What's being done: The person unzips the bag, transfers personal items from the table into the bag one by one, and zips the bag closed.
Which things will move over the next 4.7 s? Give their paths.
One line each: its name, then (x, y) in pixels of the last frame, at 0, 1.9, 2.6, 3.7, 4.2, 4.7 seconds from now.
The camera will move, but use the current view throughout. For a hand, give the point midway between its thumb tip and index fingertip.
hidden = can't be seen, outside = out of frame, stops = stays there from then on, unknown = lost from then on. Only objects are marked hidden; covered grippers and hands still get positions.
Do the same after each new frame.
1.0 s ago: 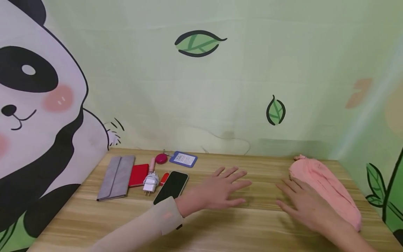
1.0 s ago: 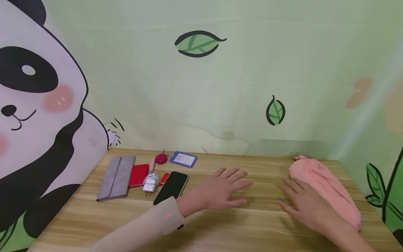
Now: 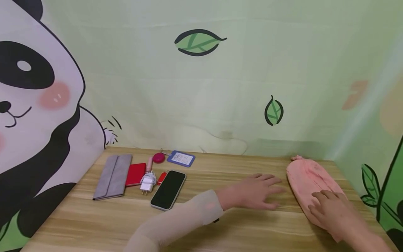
pink zippered waist bag: (316, 190) (304, 191) (303, 189) (304, 185) (295, 183) (297, 186)
left hand: (275, 192) (286, 211) (280, 195) (271, 185) (279, 198) (294, 211)

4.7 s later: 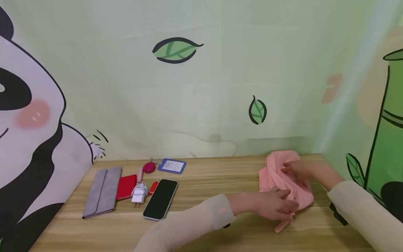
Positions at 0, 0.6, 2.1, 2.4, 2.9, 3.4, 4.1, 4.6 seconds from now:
pink zippered waist bag: (285, 182) (286, 184) (280, 197) (281, 201) (286, 195) (287, 198) stops
left hand: (286, 207) (270, 180) (251, 162) (254, 162) (254, 158) (258, 164) (263, 211) (263, 214)
right hand: (277, 171) (281, 183) (271, 198) (273, 201) (279, 202) (280, 195) (278, 202) (279, 204)

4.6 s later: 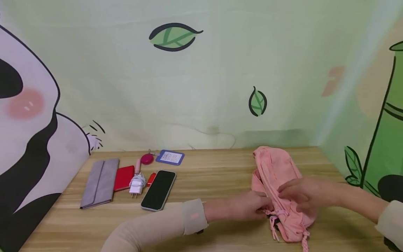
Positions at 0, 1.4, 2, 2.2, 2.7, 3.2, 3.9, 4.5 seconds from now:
left hand: (260, 206) (242, 173) (244, 179) (245, 176) (244, 158) (242, 159) (244, 143) (244, 141)
right hand: (276, 196) (275, 205) (265, 184) (264, 189) (266, 193) (256, 178) (256, 183) (255, 181)

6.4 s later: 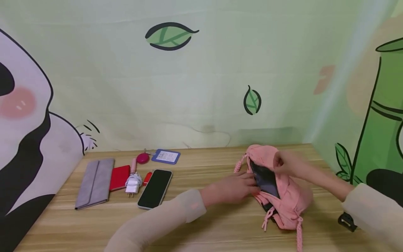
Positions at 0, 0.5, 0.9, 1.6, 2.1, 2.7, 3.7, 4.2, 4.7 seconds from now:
left hand: (250, 186) (253, 188) (253, 191) (243, 192) (219, 193) (173, 178) (108, 175) (110, 173) unknown

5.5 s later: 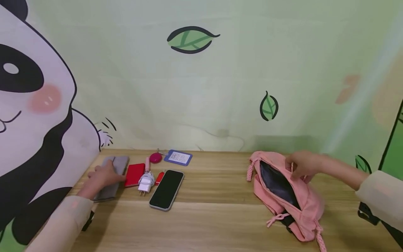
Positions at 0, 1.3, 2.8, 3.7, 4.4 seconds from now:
gray long wallet: (111, 177) (156, 164) (215, 184) (258, 184) (262, 186)
left hand: (123, 166) (161, 161) (213, 184) (250, 185) (255, 187)

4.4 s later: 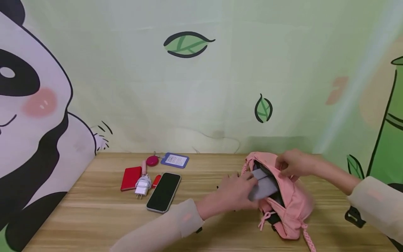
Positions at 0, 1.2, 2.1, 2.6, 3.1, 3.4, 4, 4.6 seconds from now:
pink zippered waist bag: (281, 195) (281, 192) (282, 192) (274, 186) (271, 183) (272, 184) (271, 185) (271, 179)
gray long wallet: (258, 186) (253, 188) (264, 185) (263, 180) (256, 170) (259, 175) (261, 179) (263, 178)
left hand: (251, 188) (234, 192) (250, 182) (254, 181) (257, 181) (249, 177) (254, 178) (257, 176)
right hand: (270, 172) (268, 171) (260, 170) (259, 168) (258, 162) (260, 160) (254, 159) (253, 152)

